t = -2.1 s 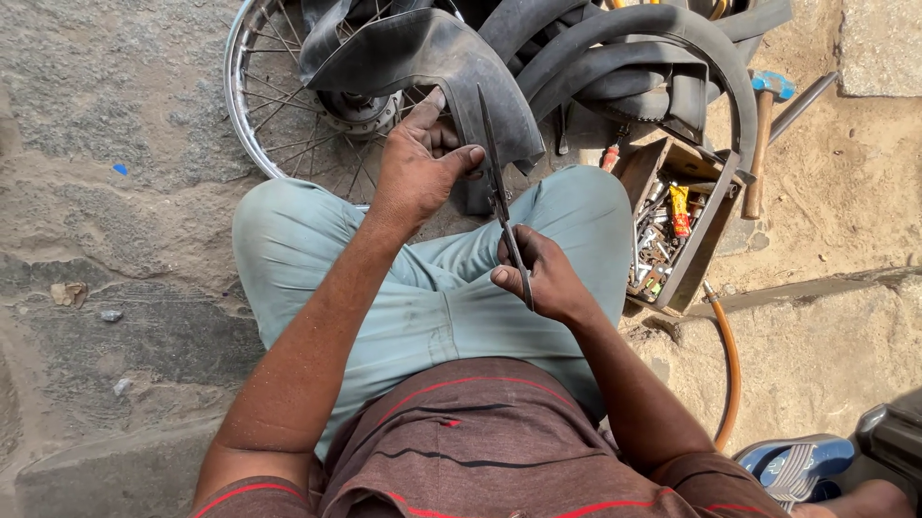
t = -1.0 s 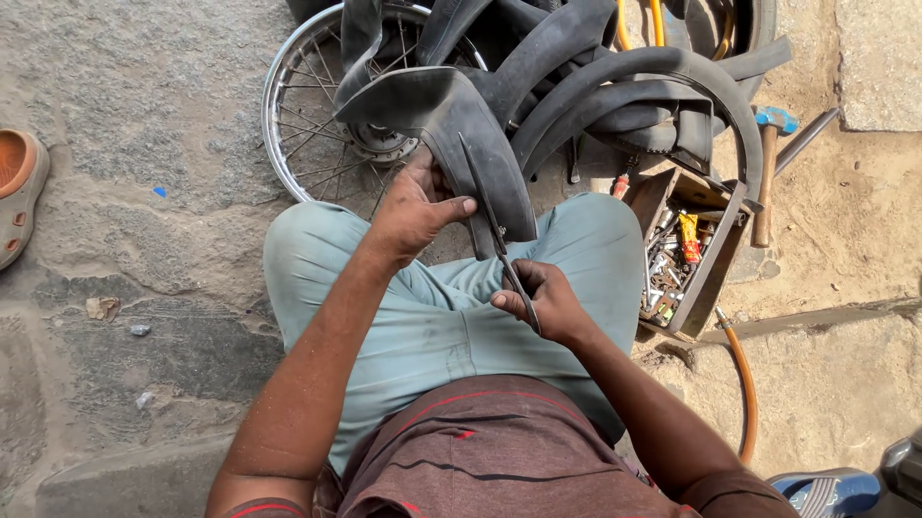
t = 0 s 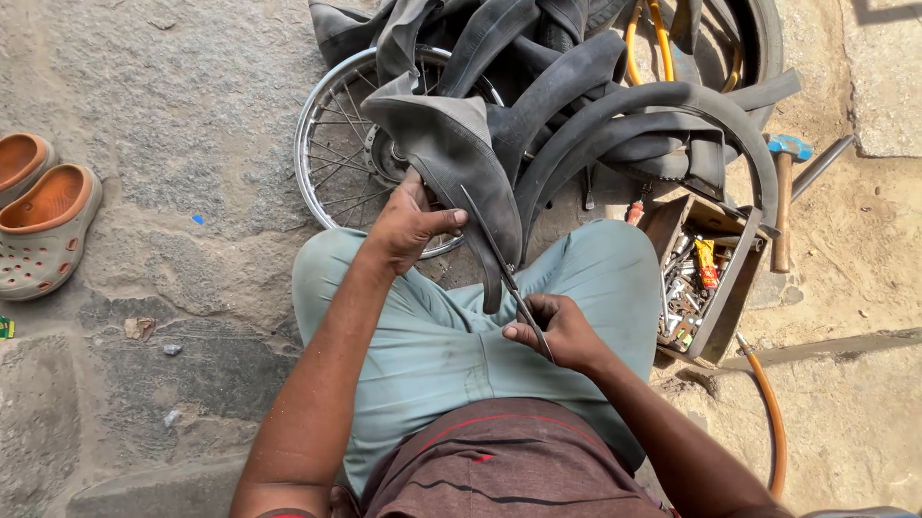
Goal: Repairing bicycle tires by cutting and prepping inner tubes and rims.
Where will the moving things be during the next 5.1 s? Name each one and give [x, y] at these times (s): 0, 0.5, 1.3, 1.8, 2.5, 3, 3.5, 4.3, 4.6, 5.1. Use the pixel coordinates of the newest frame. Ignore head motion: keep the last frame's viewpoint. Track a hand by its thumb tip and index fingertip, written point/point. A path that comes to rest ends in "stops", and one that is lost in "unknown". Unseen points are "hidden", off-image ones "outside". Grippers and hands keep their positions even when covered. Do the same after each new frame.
large metal scissors: [506, 273] [506, 257] [509, 260] [508, 259] [505, 272] [507, 271] [514, 276] [494, 184] [500, 224] [509, 238]
black rubber inner tube: [458, 155] [472, 148] [482, 149] [480, 153] [476, 159] [480, 159] [495, 164] [496, 63] [501, 120] [511, 130]
left hand: [467, 217]/[456, 165] [478, 225]/[471, 170] [481, 214]/[468, 155] [481, 219]/[473, 165] [474, 223]/[462, 160] [471, 216]/[464, 162] [484, 211]/[477, 155] [462, 82]/outside [483, 176]/[478, 105] [496, 181]/[488, 108]
right hand: [506, 329]/[528, 329] [502, 322]/[527, 320] [510, 320]/[527, 322] [508, 323]/[529, 323] [505, 331]/[523, 333] [503, 330]/[523, 334] [505, 333]/[524, 338] [482, 256]/[492, 252] [485, 291]/[501, 287] [500, 304]/[512, 302]

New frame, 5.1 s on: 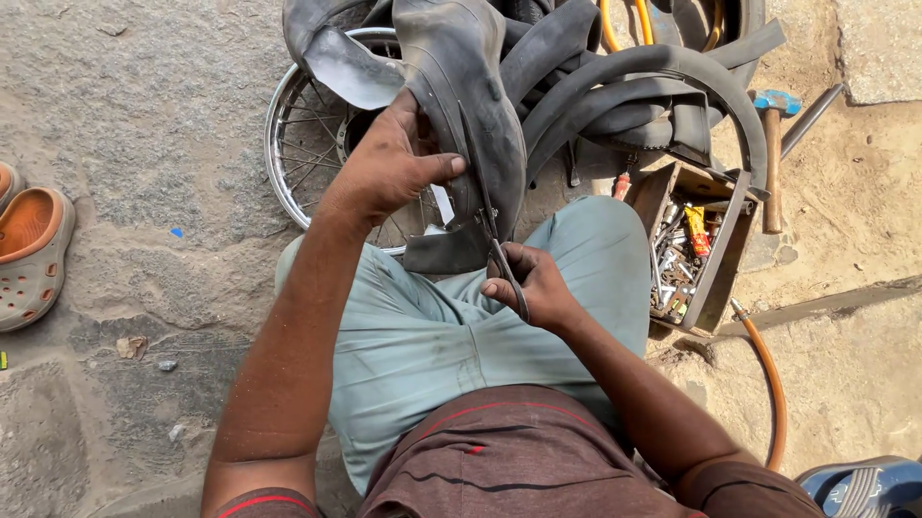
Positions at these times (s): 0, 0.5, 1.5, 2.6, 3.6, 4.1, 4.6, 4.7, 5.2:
large metal scissors: [487, 220] [493, 239] [491, 255] [538, 76] [479, 228] [470, 237] stops
black rubber inner tube: [473, 108] [481, 124] [470, 159] [502, 87] [455, 132] [444, 145] [432, 141] [432, 146] [433, 155]
left hand: [462, 163]/[447, 87] [464, 181]/[451, 122] [457, 203]/[442, 137] outside [416, 148]/[408, 121] [423, 183]/[417, 146] [417, 179]/[398, 139] [420, 185]/[402, 147] [422, 195]/[414, 156]
right hand: [483, 289]/[498, 285] [488, 306]/[508, 302] [485, 314]/[507, 314] [507, 170]/[541, 169] [496, 297]/[505, 291] [475, 302]/[493, 296] stops

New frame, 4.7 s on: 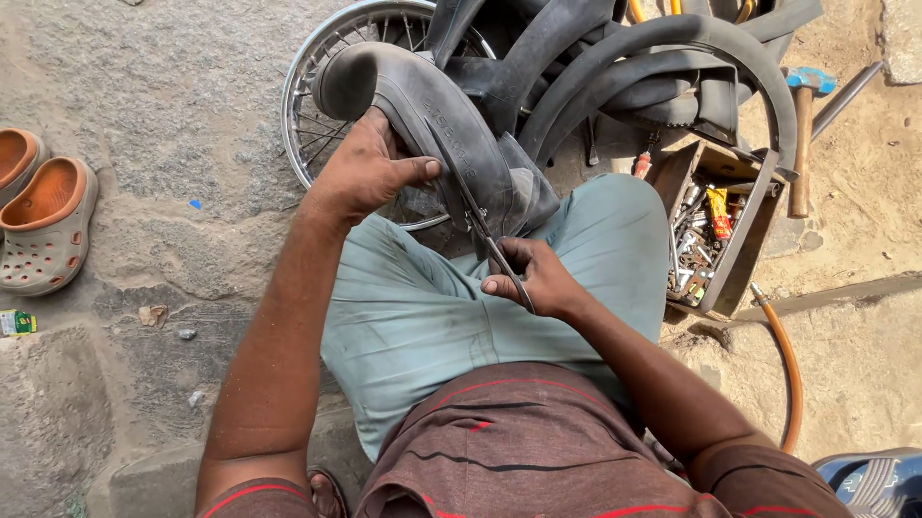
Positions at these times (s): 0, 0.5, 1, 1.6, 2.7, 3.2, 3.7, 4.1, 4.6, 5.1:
large metal scissors: [478, 223] [482, 224] [485, 228] [482, 240] [469, 204] [477, 200] [482, 196] [484, 243] [493, 243] [492, 233]
black rubber inner tube: [449, 122] [450, 132] [447, 135] [439, 107] [471, 86] [472, 87] [470, 93] [461, 115] [465, 124] [471, 135]
left hand: [435, 162]/[418, 123] [438, 173]/[431, 132] [444, 187]/[440, 138] [370, 61]/[356, 34] [432, 91]/[413, 55] [438, 115]/[421, 75] [452, 155]/[436, 117] [432, 154]/[412, 95] [439, 152]/[422, 114] [439, 151]/[426, 115]
right hand: [482, 287]/[505, 280] [487, 291]/[506, 286] [492, 291]/[511, 287] [489, 297]/[513, 298] [472, 275]/[482, 268] [478, 272]/[490, 265] [484, 270]/[497, 263] [491, 306]/[507, 299] [492, 302]/[509, 298] [496, 297]/[513, 291]

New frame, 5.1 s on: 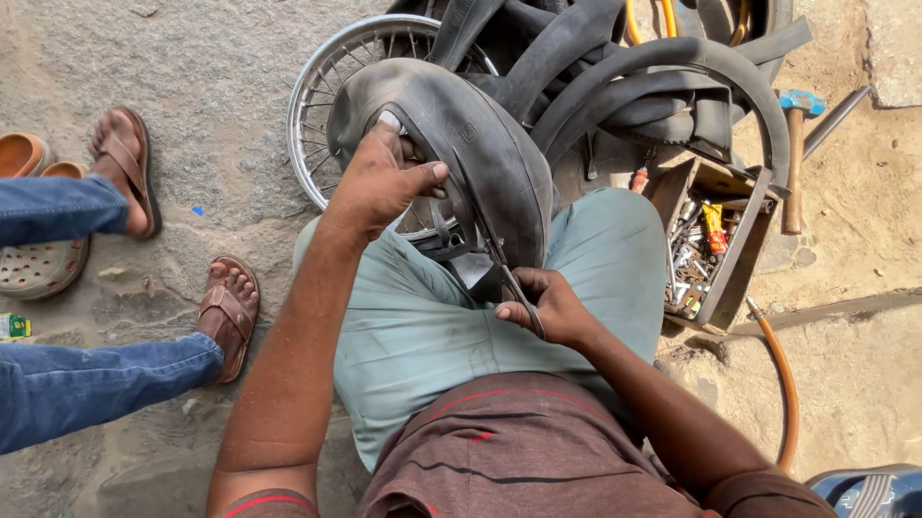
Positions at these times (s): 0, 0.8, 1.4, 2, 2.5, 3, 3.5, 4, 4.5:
large metal scissors: [494, 248] [490, 120] [473, 210] [472, 213] [479, 220] [491, 238] [494, 247] stops
black rubber inner tube: [475, 151] [482, 86] [454, 96] [464, 85] [461, 93] [474, 133] [480, 155] [474, 178] [473, 181]
left hand: [444, 166]/[432, 131] outside [417, 101]/[407, 53] [415, 79]/[406, 35] [436, 140]/[428, 89] [451, 172]/[448, 133] [450, 185]/[448, 152] [436, 194]/[433, 152] [437, 189]/[434, 154]
right hand: [497, 311]/[513, 305] [476, 216]/[506, 209] [488, 288]/[492, 274] [475, 290]/[489, 283] [481, 293]/[499, 284] [495, 307]/[516, 299] [496, 314]/[520, 309] [489, 317]/[511, 314] [494, 313]/[519, 311]

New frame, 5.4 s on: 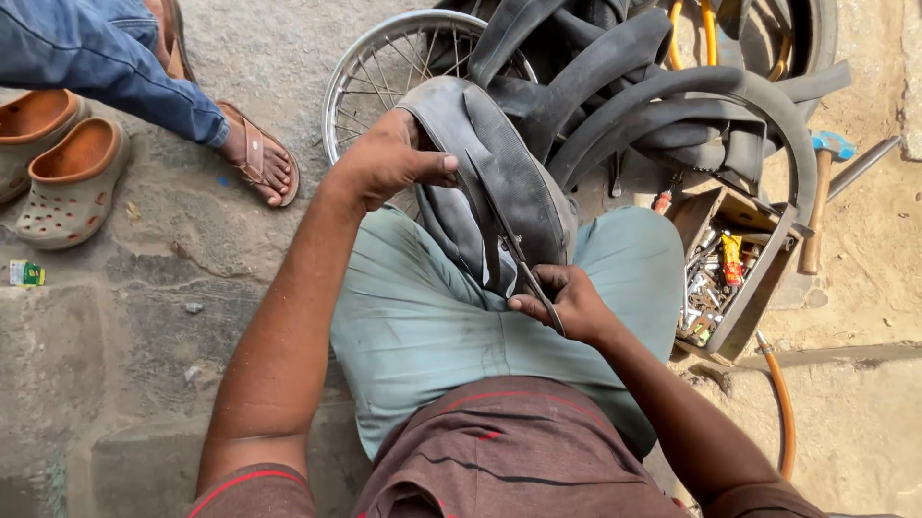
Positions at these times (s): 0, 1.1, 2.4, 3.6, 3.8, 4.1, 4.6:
large metal scissors: [513, 246] [506, 137] [499, 214] [488, 234] [486, 237] [485, 232] [483, 223]
black rubber inner tube: [504, 180] [529, 109] [515, 176] [508, 189] [505, 192] [507, 192] [525, 198]
left hand: [463, 175]/[467, 155] [464, 43]/[446, 22] [465, 153]/[453, 116] [427, 154]/[378, 67] [432, 154]/[382, 66] [432, 158]/[386, 66] [444, 181]/[401, 84]
right hand: [513, 311]/[528, 309] [489, 221]/[510, 222] [513, 280]/[513, 277] [483, 304]/[504, 299] [481, 307]/[503, 301] [487, 305]/[502, 295] [490, 295]/[501, 285]

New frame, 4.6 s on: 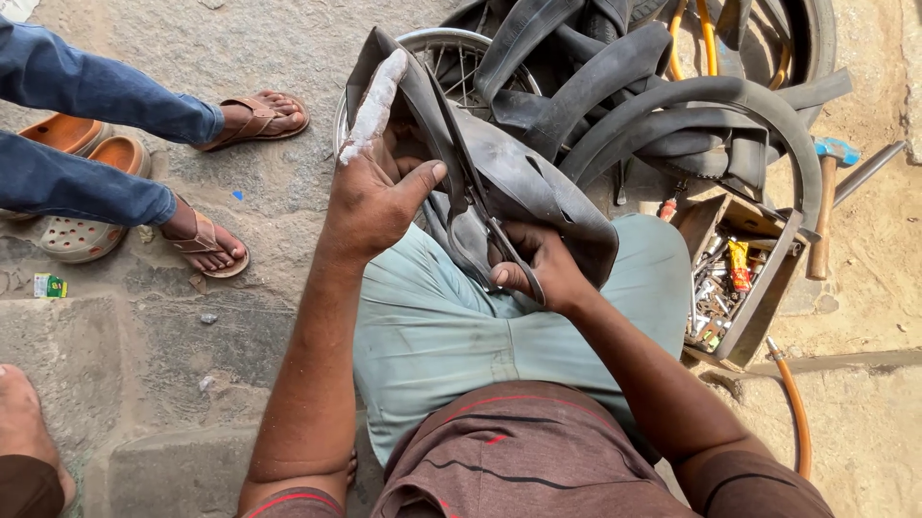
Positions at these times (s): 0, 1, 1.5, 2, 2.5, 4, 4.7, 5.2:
large metal scissors: [483, 209] [474, 177] [468, 174] [481, 182] [492, 160] [537, 175] hidden hidden
black rubber inner tube: [526, 180] [534, 162] [547, 157] [557, 122] [556, 104] [503, 210] [730, 220] [894, 228]
thin black rubber strip: hidden hidden hidden hidden hidden [371, 111] [524, 16] [472, 155]
left hand: [441, 163]/[397, 61] [430, 95]/[404, 40] [419, 95]/[399, 38] [431, 109]/[423, 37] [425, 119]/[427, 54] [283, 21]/outside outside [377, 100]/[388, 73]
right hand: [490, 282]/[501, 272] [474, 265]/[487, 247] [499, 259]/[500, 256] [483, 259]/[504, 254] [508, 250]/[530, 231] [531, 220]/[561, 205] unknown

